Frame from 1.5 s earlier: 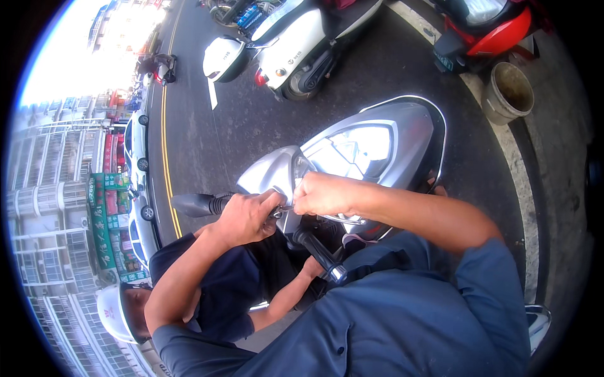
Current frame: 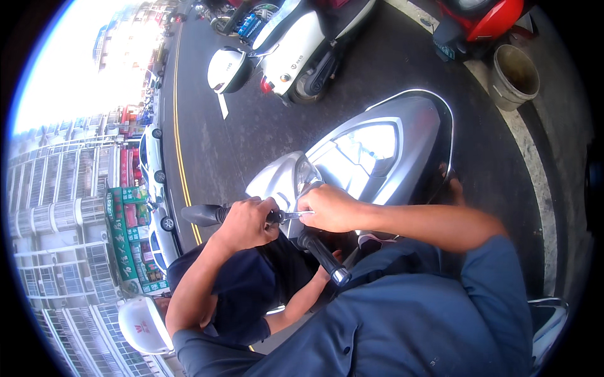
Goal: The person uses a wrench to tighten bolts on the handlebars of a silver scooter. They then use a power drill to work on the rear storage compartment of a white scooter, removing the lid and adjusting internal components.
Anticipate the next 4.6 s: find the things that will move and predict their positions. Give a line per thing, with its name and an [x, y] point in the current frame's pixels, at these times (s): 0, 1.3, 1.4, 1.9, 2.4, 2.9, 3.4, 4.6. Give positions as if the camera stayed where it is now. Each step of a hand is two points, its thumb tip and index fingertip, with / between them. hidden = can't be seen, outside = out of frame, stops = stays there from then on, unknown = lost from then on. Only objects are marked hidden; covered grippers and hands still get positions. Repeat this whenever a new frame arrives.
silver open-end wrench: [300, 214] [314, 196] [315, 186] [303, 185] [301, 180] [301, 190] [303, 193] [307, 202]
black scooter rear-view mirror: [206, 215] [213, 204] [213, 196] [208, 200] [209, 184] [214, 184] [212, 198] [246, 118]
left hand: [271, 224]/[271, 211] [237, 212]/[242, 197] [239, 205]/[245, 190] [232, 200]/[243, 182] [233, 186]/[250, 168] [208, 200]/[215, 178] [211, 213]/[216, 191] [259, 126]/[255, 128]
right hand: [305, 217]/[306, 214] [320, 200]/[320, 196] [321, 193]/[323, 185] [309, 191]/[317, 186] [304, 186]/[313, 175] [306, 194]/[314, 184] [305, 196]/[313, 186] [307, 205]/[319, 195]

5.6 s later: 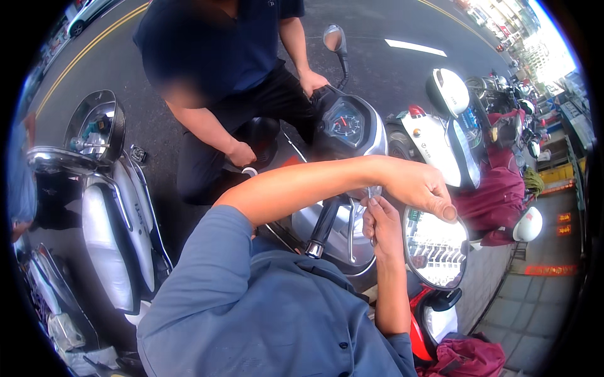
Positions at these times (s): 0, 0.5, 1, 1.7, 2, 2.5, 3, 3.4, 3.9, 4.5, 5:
silver open-end wrench: [371, 200] [373, 209] [375, 207] [361, 205] [362, 204] [367, 207] [388, 249] [382, 223] [373, 190] [368, 183] [372, 184]
black scooter rear-view mirror: [435, 245] [446, 237] [452, 204] [444, 201] [436, 236] [442, 236] [424, 241] [397, 230] [357, 223] [308, 164] [290, 176]
left hand: [449, 222]/[429, 221] [444, 198]/[439, 202] [418, 179]/[409, 183] [409, 171]/[392, 184] [406, 177]/[391, 191] [410, 181]/[387, 188] [402, 178]/[383, 191] [392, 169]/[382, 180] [388, 168]/[374, 182] [386, 153]/[368, 169] [380, 164]/[363, 171]
right hand: [371, 199]/[364, 204] [375, 196]/[368, 204] [375, 193]/[367, 200] [365, 203]/[356, 209] [366, 206]/[357, 213] [370, 211]/[361, 220] [399, 229]/[389, 234] [361, 195]/[348, 193] [367, 189]/[355, 185] [359, 184]/[351, 177] [363, 185]/[355, 177]

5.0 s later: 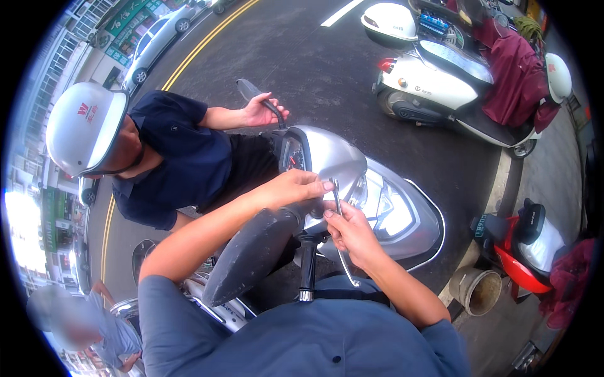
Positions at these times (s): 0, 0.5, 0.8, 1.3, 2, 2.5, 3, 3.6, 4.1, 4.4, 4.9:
silver open-end wrench: [338, 204] [333, 196] [333, 192] [350, 197] [344, 186] [333, 188] [345, 183] [346, 182] [347, 188] [340, 196] [348, 199]
black scooter rear-view mirror: [251, 254] [256, 244] [282, 242] [319, 222] [320, 241] [302, 234] [304, 242] [312, 240] [293, 234] [291, 245] [266, 250]
left hand: [324, 185]/[322, 199] [318, 217]/[322, 203] [322, 218]/[324, 199] [328, 205]/[326, 193] [323, 202]/[326, 195] [318, 206]/[320, 196] [329, 201]/[325, 201] [330, 211]/[326, 194] [322, 212]/[315, 198] [323, 215]/[315, 201] [317, 217]/[316, 201]
right hand: [326, 213]/[319, 208] [324, 207]/[317, 205] [329, 204]/[324, 204] [338, 204]/[335, 204] [340, 203]/[338, 200] [331, 204]/[326, 205] [336, 196]/[333, 203] [339, 195]/[345, 200] [337, 197]/[332, 202] [336, 207]/[327, 207] [341, 208]/[329, 208]

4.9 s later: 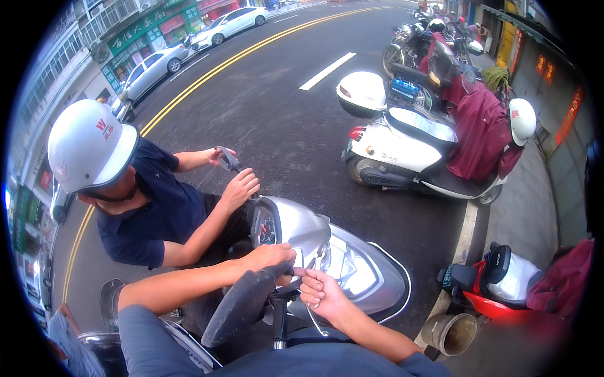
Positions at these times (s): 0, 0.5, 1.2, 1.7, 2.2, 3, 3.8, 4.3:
silver open-end wrench: [314, 264] [313, 273] [307, 279] [304, 283] [284, 288] [351, 300] [302, 284] [296, 279]
black scooter rear-view mirror: [241, 304] [219, 303] [221, 297] [209, 297] [203, 290] [206, 298] [200, 282] [192, 269]
left hand: [286, 279]/[285, 265] [293, 280]/[288, 266] [295, 287]/[295, 273] [285, 284]/[283, 268] [291, 265]/[280, 265] [288, 265]/[278, 266] [291, 257]/[279, 264] [288, 255]/[277, 262]
right hand: [308, 271]/[297, 271] [306, 275]/[291, 269] [295, 283]/[283, 276] [296, 287]/[280, 275] [282, 296]/[271, 273] [363, 266]/[345, 265] [306, 290]/[308, 284] [304, 285]/[302, 276]

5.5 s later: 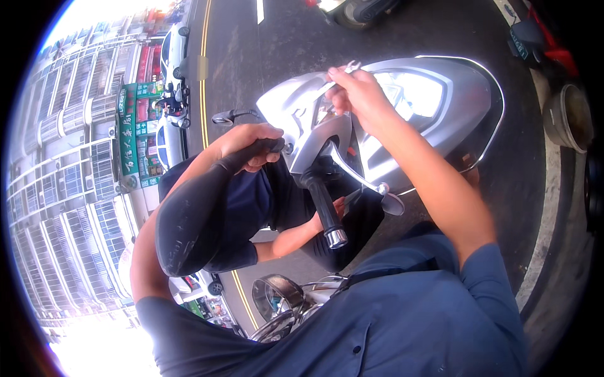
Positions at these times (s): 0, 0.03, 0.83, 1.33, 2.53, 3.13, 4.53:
silver open-end wrench: [332, 83] [336, 90] [312, 122] [310, 130] [317, 131] hidden hidden
black scooter rear-view mirror: [192, 221] [193, 222] [190, 219] [200, 218] [276, 190] [248, 187] [296, 157]
left hand: [277, 132]/[275, 149] [277, 131]/[276, 149] [276, 128]/[273, 150] [278, 130]/[278, 148] [286, 115]/[290, 130] [179, 155]/[228, 139] [247, 175]/[254, 164]
right hand: [331, 73]/[327, 81] [331, 80]/[328, 88] [304, 122]/[305, 124] [315, 122]/[319, 122] [326, 135]/[333, 124] [340, 126]/[340, 118] [345, 114]/[337, 107]

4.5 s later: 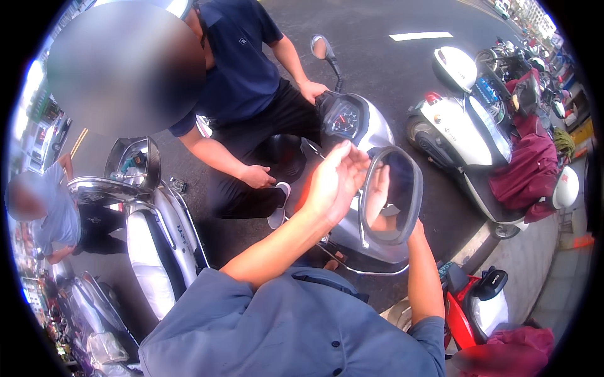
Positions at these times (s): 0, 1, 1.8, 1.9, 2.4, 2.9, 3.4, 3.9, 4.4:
silver open-end wrench: hidden [415, 170] [412, 170] [412, 171] [414, 174] [430, 237] [435, 272] [386, 307] [461, 311]
black scooter rear-view mirror: [391, 195] [445, 184] [440, 192] [441, 193] [442, 196] [390, 196] [491, 253] [407, 189] [400, 195]
left hand: [350, 142]/[364, 149] [397, 134]/[411, 139] [400, 139]/[415, 140] [400, 139]/[415, 140] [399, 142]/[415, 143] [389, 142]/[411, 152] [360, 165]/[359, 145] [335, 147]/[330, 135] [270, 210]/[270, 207]
right hand: [383, 184]/[385, 176] [411, 172]/[416, 167] [417, 171]/[423, 165] [418, 171]/[424, 165] [417, 175]/[423, 170] [391, 181]/[396, 176] [427, 279]/[425, 281] [385, 310]/[379, 312] [459, 318]/[455, 318]

